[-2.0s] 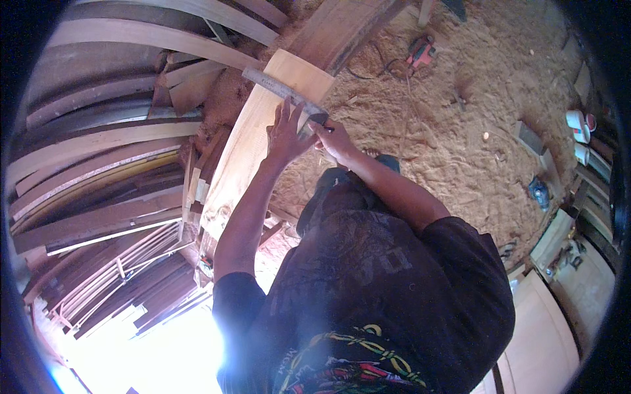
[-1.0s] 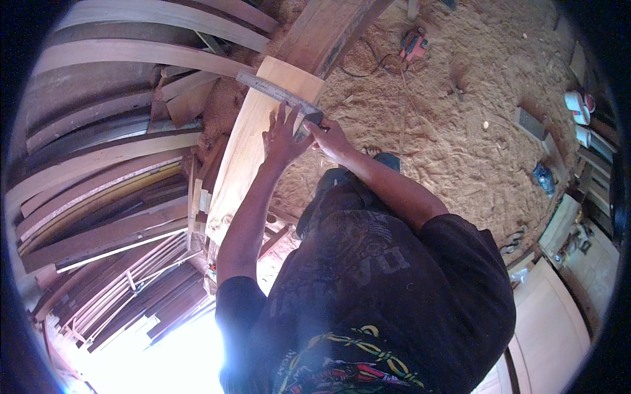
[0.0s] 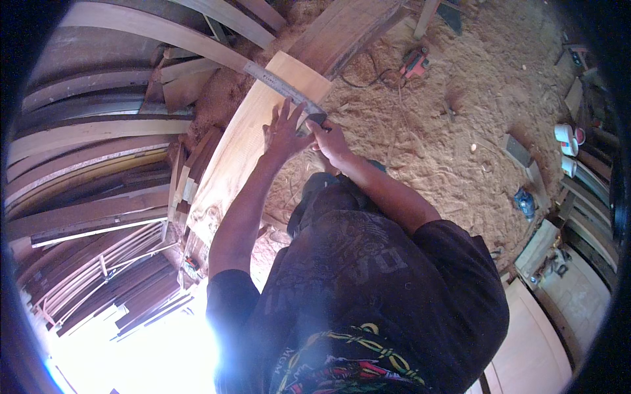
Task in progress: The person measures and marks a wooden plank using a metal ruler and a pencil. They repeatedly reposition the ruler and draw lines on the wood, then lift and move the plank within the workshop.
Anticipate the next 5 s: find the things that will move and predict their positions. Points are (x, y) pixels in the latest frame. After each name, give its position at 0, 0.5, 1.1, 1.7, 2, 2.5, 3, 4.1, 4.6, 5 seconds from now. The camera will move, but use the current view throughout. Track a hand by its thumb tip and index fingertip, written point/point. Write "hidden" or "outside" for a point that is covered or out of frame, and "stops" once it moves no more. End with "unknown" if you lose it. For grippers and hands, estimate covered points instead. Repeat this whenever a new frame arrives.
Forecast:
dark pencil: (324, 127) (325, 127) (326, 128) (328, 129) (328, 128) (328, 128) (331, 127) (326, 95) (281, 59) (319, 92)
right hand: (308, 120)/(308, 127) (309, 121)/(308, 127) (309, 121)/(308, 127) (310, 121)/(309, 126) (310, 120)/(310, 125) (311, 120)/(311, 126) (313, 122)/(314, 128) (319, 95)/(317, 91) (273, 65)/(282, 64) (314, 93)/(313, 88)

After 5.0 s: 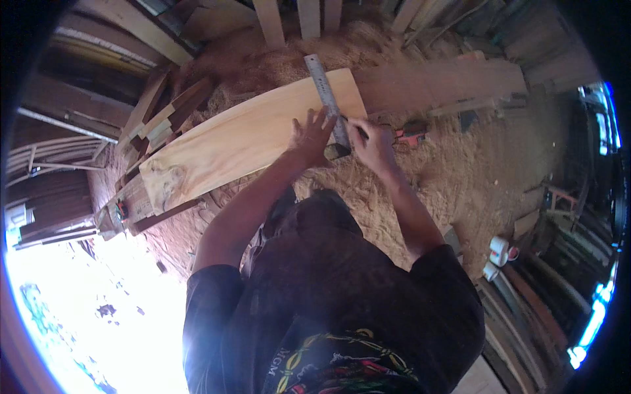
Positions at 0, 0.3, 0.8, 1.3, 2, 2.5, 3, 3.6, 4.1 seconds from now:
metal try square ruler: (329, 102) (327, 104) (427, 184) (392, 218) (385, 184) (397, 188) (406, 216) (396, 205) (414, 172)
dark pencil: (355, 128) (353, 153) hidden hidden hidden hidden hidden hidden hidden
wide wooden plank: (246, 134) (246, 134) (262, 122) (245, 135) (196, 197) (224, 176) (237, 128) (255, 122) (262, 132)
left hand: (328, 166)/(333, 117) (323, 161)/(330, 112) (225, 177)/(216, 137) (199, 184)/(190, 159) (185, 218)/(195, 213) (220, 190)/(235, 181) (250, 149)/(259, 161) (234, 100)/(223, 102) (253, 103)/(242, 97)
right hand: (352, 126)/(352, 120) (347, 147)/(342, 150) (417, 209)/(413, 205) (386, 229)/(382, 233) (385, 204)/(384, 206) (396, 206)/(394, 208) (398, 229)/(394, 232) (383, 223)/(380, 222) (389, 201)/(384, 197)

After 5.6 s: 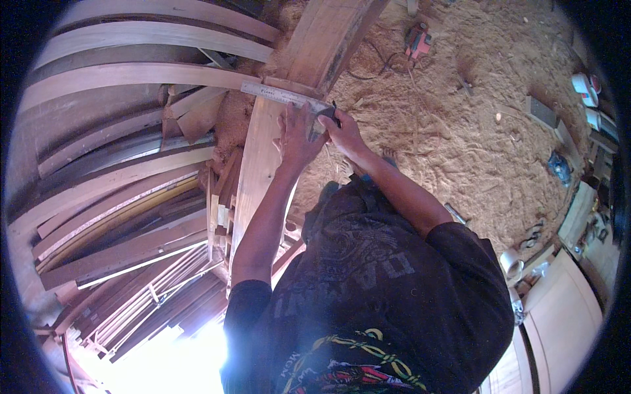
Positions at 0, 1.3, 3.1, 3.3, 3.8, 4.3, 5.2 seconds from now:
metal try square ruler: (291, 99) (291, 90) (301, 81) (294, 81) (377, 45) (431, 87) (301, 122)
dark pencil: (335, 106) (291, 66) hidden hidden hidden hidden (350, 143)
wide wooden plank: (262, 163) (262, 163) (262, 163) (262, 163) (274, 173) (241, 171) (267, 174)
left hand: (330, 134)/(304, 102) (338, 130)/(313, 98) (348, 108)/(322, 87) (346, 116)/(315, 96) (282, 206)/(262, 187) (241, 213)/(229, 186) (298, 204)/(265, 185)
right hand: (321, 117)/(319, 120) (278, 71)/(282, 70) (348, 98)/(348, 98) (337, 97)/(340, 93) (421, 85)/(419, 79) (437, 109)/(435, 105) (332, 142)/(333, 143)

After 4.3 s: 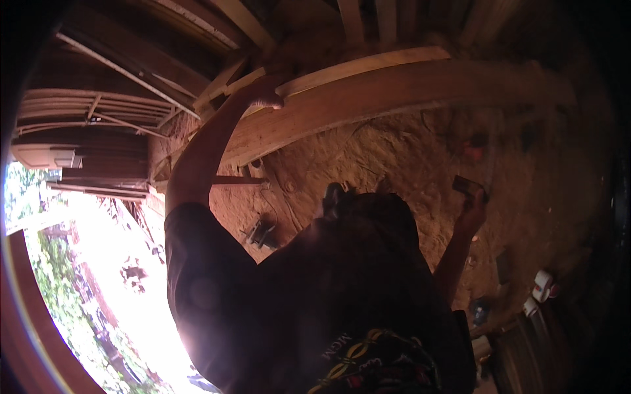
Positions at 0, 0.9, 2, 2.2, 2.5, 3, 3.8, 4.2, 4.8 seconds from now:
metal try square ruler: (487, 177) (401, 104) (398, 90) stops
dark pencil: hidden (413, 151) (401, 135) (399, 135) (397, 133) (399, 134) stops
wide wooden plank: (315, 79) (333, 104) (351, 95) stops
left hand: (278, 106)/(291, 77) (325, 150)/(320, 109) (387, 136)/(399, 103) stops
right hand: (479, 192)/(476, 189) (406, 138)/(400, 139) (395, 121)/(393, 122) (392, 121)/(391, 122) (391, 120)/(390, 121) (394, 121)/(392, 122) stops

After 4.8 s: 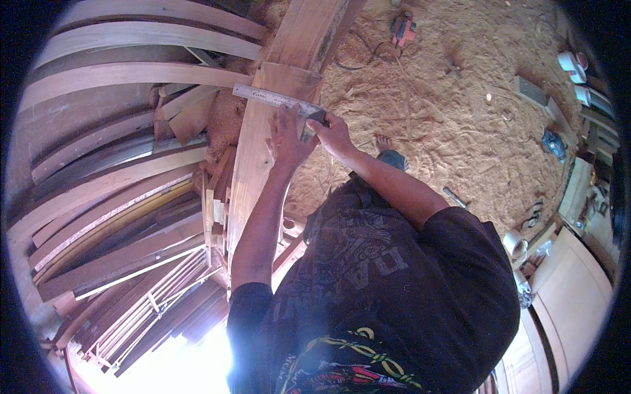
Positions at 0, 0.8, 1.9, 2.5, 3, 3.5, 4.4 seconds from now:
metal try square ruler: (282, 101) (287, 98) (286, 98) (287, 99) (316, 202) (290, 240) (250, 234)
dark pencil: (325, 122) (305, 71) (251, 67) (391, 107) (456, 172) (335, 167) (239, 228)
left hand: (318, 140)/(292, 103) (331, 136)/(288, 98) (334, 137)/(291, 98) (330, 136)/(299, 110) (348, 228)/(333, 219) (318, 251)/(312, 242) (267, 238)/(271, 229)
right hand: (308, 121)/(310, 124) (302, 72)/(299, 70) (252, 77)/(260, 74) (391, 113)/(390, 109) (446, 169)/(448, 173) (320, 161)/(332, 164) (229, 232)/(238, 226)

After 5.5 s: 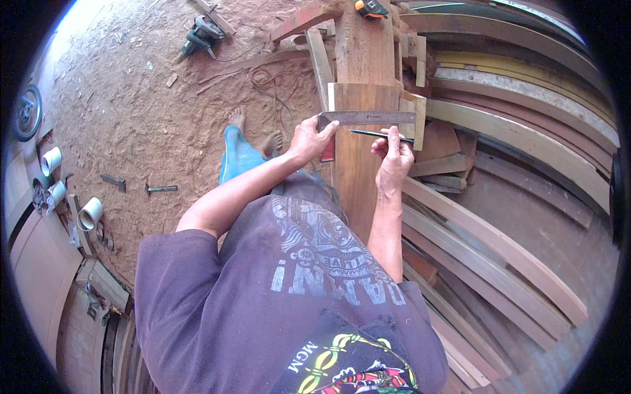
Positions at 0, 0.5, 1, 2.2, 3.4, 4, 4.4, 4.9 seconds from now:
metal try square ruler: (361, 118) (361, 119) (360, 118) (356, 121) (354, 121) (356, 121) (356, 121) (347, 120)
dark pencil: (382, 135) (381, 134) (379, 125) (367, 110) (364, 107) (371, 105) (392, 110) (367, 108)
right hand: (396, 129)/(384, 132) (396, 128)/(384, 131) (395, 119)/(382, 122) (377, 101)/(367, 107) (369, 97)/(362, 106) (374, 96)/(368, 102) (395, 102)/(389, 110) (358, 106)/(364, 107)

